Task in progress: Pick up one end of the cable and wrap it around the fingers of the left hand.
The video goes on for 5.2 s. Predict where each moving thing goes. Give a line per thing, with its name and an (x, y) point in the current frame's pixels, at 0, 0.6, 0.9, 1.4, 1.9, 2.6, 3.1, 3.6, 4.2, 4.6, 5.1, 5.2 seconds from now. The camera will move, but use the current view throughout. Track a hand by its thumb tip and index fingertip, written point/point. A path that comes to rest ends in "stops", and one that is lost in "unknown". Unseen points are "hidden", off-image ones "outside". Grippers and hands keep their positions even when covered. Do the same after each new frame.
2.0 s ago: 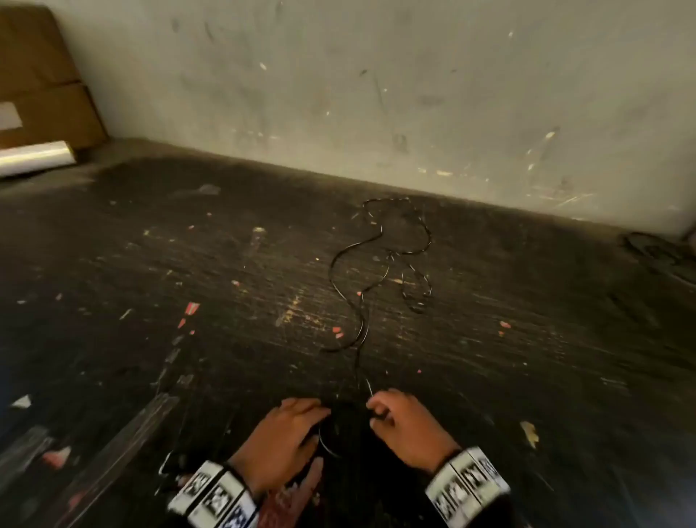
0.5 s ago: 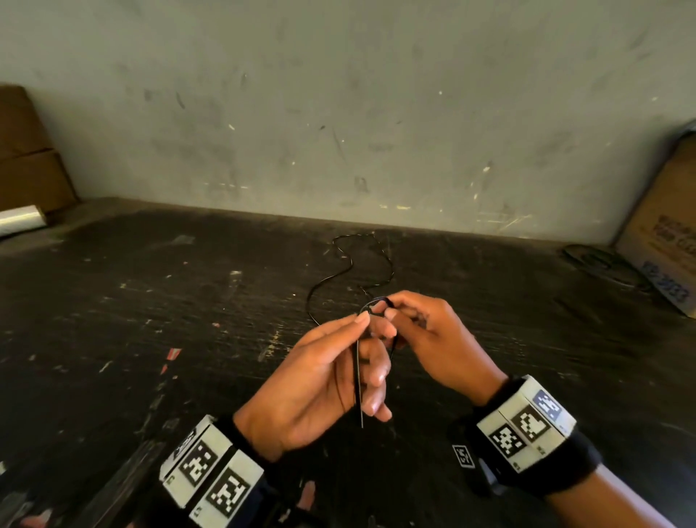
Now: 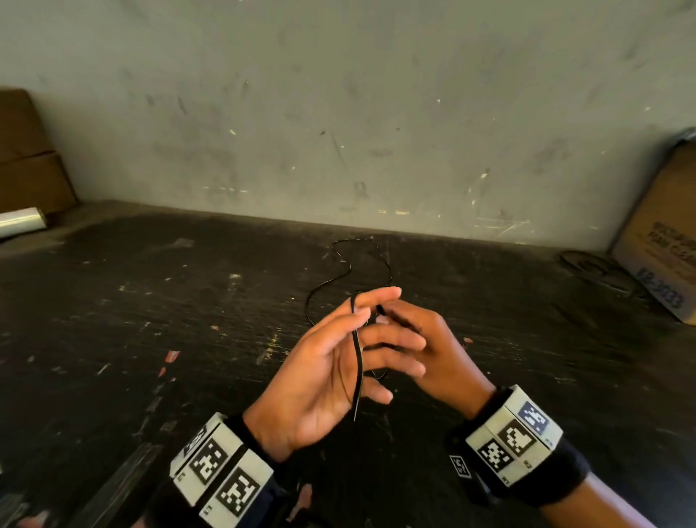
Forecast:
black cable: (357, 310) (344, 334) (340, 332) (334, 350) (357, 357) (319, 311) (335, 346) (346, 355) (310, 300) (318, 350) (322, 325) (319, 302)
left hand: (364, 309)/(404, 293) (351, 312)/(367, 265) (347, 317)/(347, 249) (342, 322)/(345, 254) (352, 320)/(380, 293) (348, 281)/(321, 229) (334, 296)/(373, 281) (348, 291)/(410, 301) (259, 229)/(315, 218) (306, 292)/(363, 282) (262, 236)/(396, 243) (248, 220)/(371, 211)
right hand: (376, 328)/(360, 316) (377, 344)/(364, 344) (371, 362)/(356, 355) (365, 395)/(373, 415) (405, 286)/(403, 285) (325, 395)/(326, 409) (364, 309)/(378, 308) (375, 245)/(403, 242) (319, 391)/(325, 398) (365, 303)/(383, 300) (360, 275)/(377, 293) (350, 306)/(341, 311)

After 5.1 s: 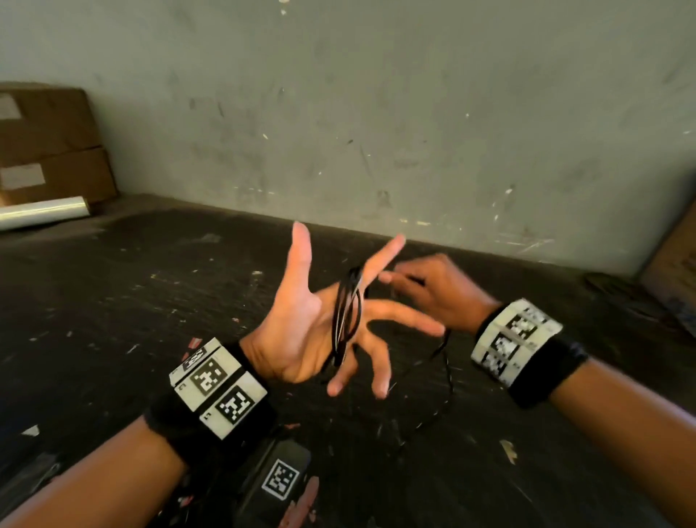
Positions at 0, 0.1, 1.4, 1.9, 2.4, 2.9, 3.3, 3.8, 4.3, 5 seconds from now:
black cable: (345, 318) (342, 297) (342, 265) (339, 261) (316, 268) (328, 286) (341, 351) (346, 301) (320, 289) (333, 344)
left hand: (301, 229)/(420, 246) (288, 215)/(398, 215) (330, 201)/(347, 179) (331, 191)/(363, 170) (303, 204)/(301, 173) (350, 266)/(366, 250) (353, 286)/(409, 310) (307, 217)/(410, 232) (307, 230)/(343, 212) (339, 273)/(404, 297)
right hand: (382, 275)/(397, 295) (370, 304)/(361, 310) (330, 332)/(345, 274) (334, 294)/(327, 299) (345, 349)/(333, 349) (382, 353)/(378, 357) (396, 292)/(413, 287) (389, 302)/(374, 310) (327, 347)/(335, 357) (388, 241)/(396, 251)

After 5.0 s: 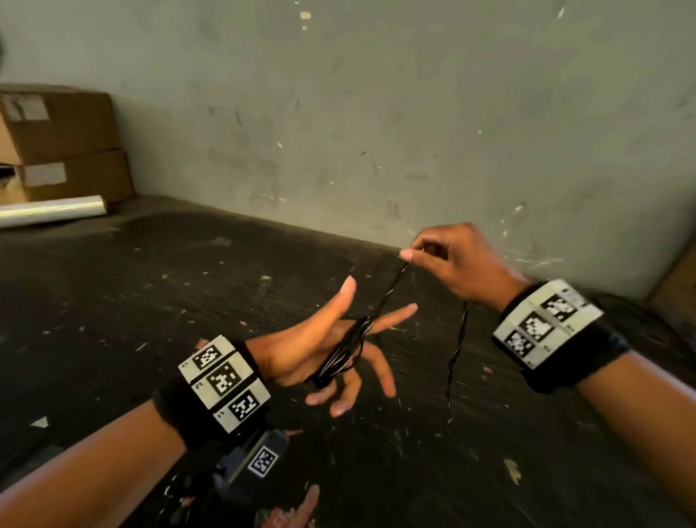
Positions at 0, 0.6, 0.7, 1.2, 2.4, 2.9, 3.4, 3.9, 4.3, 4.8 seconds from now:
black cable: (344, 351) (337, 267) (334, 270) (348, 342) (333, 277) (349, 334) (359, 258) (347, 280) (336, 321) (349, 251)
left hand: (354, 282)/(415, 308) (297, 199)/(352, 199) (310, 212)/(350, 204) (359, 288)/(404, 293) (342, 225)/(353, 197) (368, 279)/(407, 290) (329, 183)/(400, 189) (350, 227)/(371, 203) (345, 268)/(395, 278) (315, 172)/(397, 180)
right hand: (400, 252)/(408, 263) (333, 349)/(324, 348) (332, 351)/(331, 360) (396, 277)/(401, 274) (335, 349)/(323, 345) (407, 256)/(428, 258) (361, 315)/(343, 318) (349, 320)/(361, 334) (421, 216)/(441, 220) (364, 298)/(350, 298)

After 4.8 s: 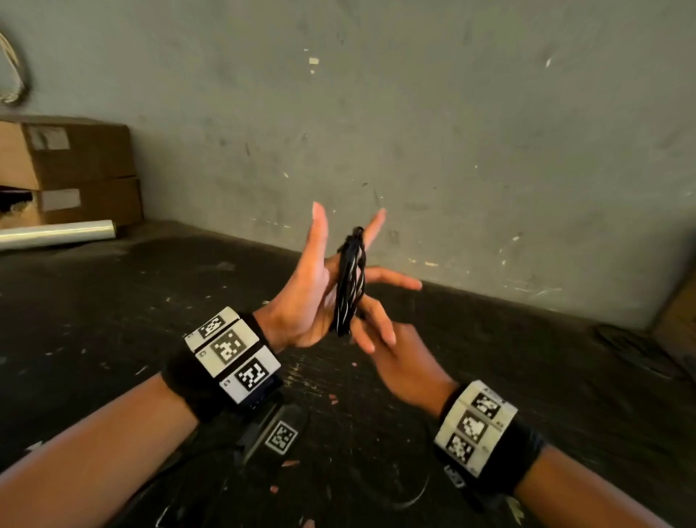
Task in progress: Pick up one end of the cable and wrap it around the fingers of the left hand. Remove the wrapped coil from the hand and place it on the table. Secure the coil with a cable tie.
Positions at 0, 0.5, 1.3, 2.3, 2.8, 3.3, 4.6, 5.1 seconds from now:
black cable: (349, 281) (329, 305) (347, 282) (345, 333) (346, 366) (345, 370) (126, 450) (85, 502)
left hand: (318, 211)/(394, 217) (330, 248)/(353, 243) (328, 210)/(409, 232) (363, 256)/(392, 312) (375, 272)/(405, 348) (378, 279)/(383, 349) (137, 386)/(128, 413) (118, 443)/(96, 466)
right hand: (363, 326)/(350, 326) (332, 339)/(341, 357) (377, 301)/(365, 316) (339, 358)/(342, 329) (345, 359)/(362, 351) (349, 349)/(356, 350) (129, 422)/(146, 405) (165, 517)/(177, 504)

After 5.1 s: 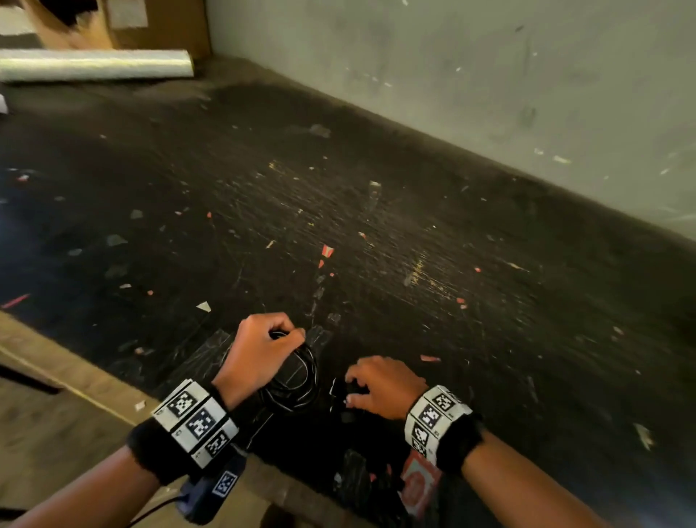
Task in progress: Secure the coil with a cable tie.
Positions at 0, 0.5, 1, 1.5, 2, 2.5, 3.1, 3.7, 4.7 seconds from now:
black cable: (289, 376) (327, 391) (444, 388) (562, 385) (638, 386) (647, 351) (644, 348) (673, 378) (664, 330)
black velcro cable tie: (340, 390) (350, 337) (467, 335) (585, 321) outside (672, 335) (673, 281) outside outside
left hand: (301, 327)/(292, 347) (353, 346)/(341, 360) (467, 341)/(460, 361) (578, 321)/(572, 347) (661, 305)/(643, 346) (674, 268)/(643, 306) (665, 268)/(666, 302) (689, 303)/(668, 331) (648, 324)/(661, 331)
right hand: (345, 392)/(346, 380) (361, 344)/(353, 347) (470, 349)/(467, 353) (603, 336)/(595, 314) outside (666, 350)/(673, 345) (688, 320)/(655, 316) outside outside

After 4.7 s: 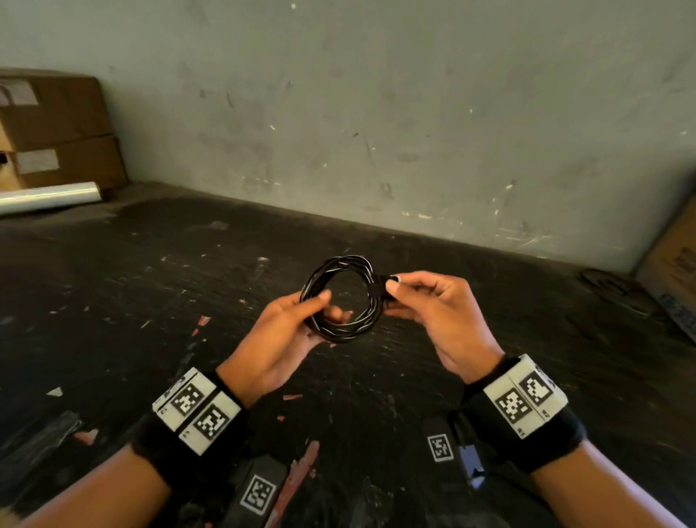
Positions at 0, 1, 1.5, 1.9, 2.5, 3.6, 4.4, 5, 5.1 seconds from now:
black cable: (341, 298) (140, 416) (95, 454) (190, 401) (236, 360) (222, 300) (231, 312) (235, 339) (242, 340)
black velcro cable tie: (386, 286) hidden hidden hidden (231, 402) (207, 343) (214, 355) (198, 367) (204, 367)
black velcro cable tie: hidden hidden hidden (209, 349) (256, 305) (238, 292) (236, 264) (258, 289) (266, 291)
left hand: (332, 296)/(337, 299) (136, 357)/(137, 400) (96, 390)/(100, 416) (209, 355)/(210, 372) (250, 306)/(253, 325) (218, 255)/(221, 274) (233, 268)/(246, 280) (247, 287)/(256, 299) (255, 288)/(262, 297)
right hand: (391, 286)/(384, 278) (210, 394)/(210, 401) (180, 450)/(182, 453) (210, 363)/(204, 365) (267, 308)/(262, 292) (244, 298)/(236, 286) (236, 297)/(232, 292) (250, 297)/(254, 289) (258, 299)/(267, 291)

